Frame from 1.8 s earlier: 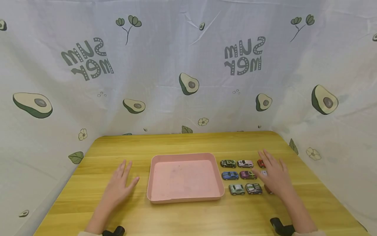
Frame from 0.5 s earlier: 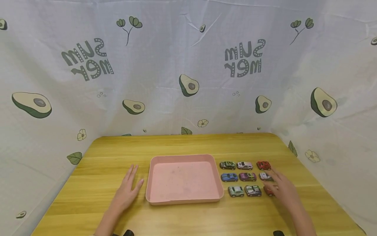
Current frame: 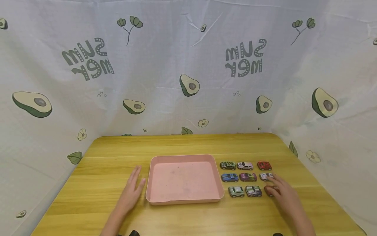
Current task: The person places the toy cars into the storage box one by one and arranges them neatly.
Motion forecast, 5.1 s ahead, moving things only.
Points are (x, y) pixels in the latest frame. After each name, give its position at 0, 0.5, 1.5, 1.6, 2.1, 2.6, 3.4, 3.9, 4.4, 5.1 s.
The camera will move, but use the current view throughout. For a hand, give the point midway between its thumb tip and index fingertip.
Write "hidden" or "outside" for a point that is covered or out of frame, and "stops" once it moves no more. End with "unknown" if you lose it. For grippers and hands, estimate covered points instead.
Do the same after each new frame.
red toy car with white markings: (270, 191) (270, 191) (272, 190) (272, 190) (272, 189) (269, 188) (257, 182) (249, 180) (240, 177) (223, 173)
left hand: (148, 174) (151, 174) (157, 176) (157, 177) (159, 179) stops
right hand: (274, 184) (274, 188) (276, 190) (277, 190) (278, 190) (277, 189) (265, 182) (257, 181) (247, 179) (230, 177)

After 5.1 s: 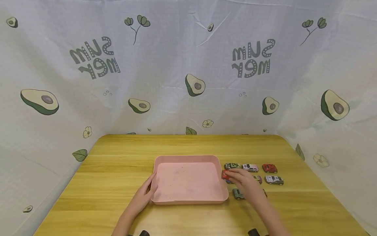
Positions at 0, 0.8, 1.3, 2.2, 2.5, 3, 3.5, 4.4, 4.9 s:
red toy car with white markings: (227, 175) (207, 177) (192, 182) (173, 192) stops
right hand: (235, 179) (213, 180) (198, 185) (178, 194) (178, 195) (179, 196) (180, 190) (204, 176) (222, 175)

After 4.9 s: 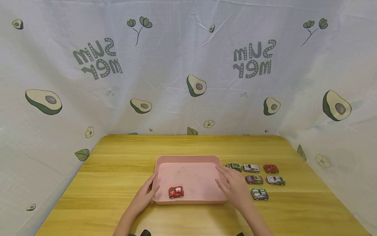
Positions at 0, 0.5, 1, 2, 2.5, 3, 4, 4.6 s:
right hand: (224, 175) (241, 175) (260, 174) (291, 173) (287, 178) (282, 181) (282, 181) (283, 184)

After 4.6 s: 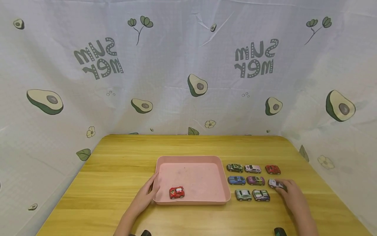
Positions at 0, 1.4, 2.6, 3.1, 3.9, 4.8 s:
white and green toy police car: (277, 184) (250, 179) (207, 173) (187, 176) (176, 181) (176, 180)
right hand: (285, 186) (257, 181) (214, 177) (194, 179) (183, 181) (187, 179)

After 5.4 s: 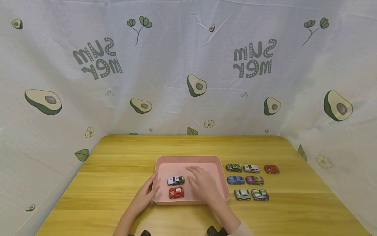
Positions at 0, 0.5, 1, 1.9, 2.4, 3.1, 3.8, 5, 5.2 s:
right hand: (193, 173) (209, 169) (227, 166) (262, 166) (279, 166) (284, 168) (280, 170) (277, 169) (275, 169)

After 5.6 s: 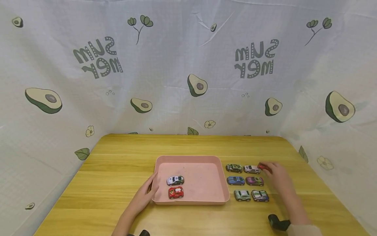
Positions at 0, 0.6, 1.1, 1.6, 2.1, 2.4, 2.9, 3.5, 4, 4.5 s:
dark red toy car: (264, 167) (256, 167) (239, 169) (218, 167) (197, 172) (188, 175) (180, 170) (175, 171) stops
right hand: (271, 168) (262, 169) (245, 171) (223, 169) (202, 176) (193, 178) (184, 173) (178, 172) (178, 172) (179, 168)

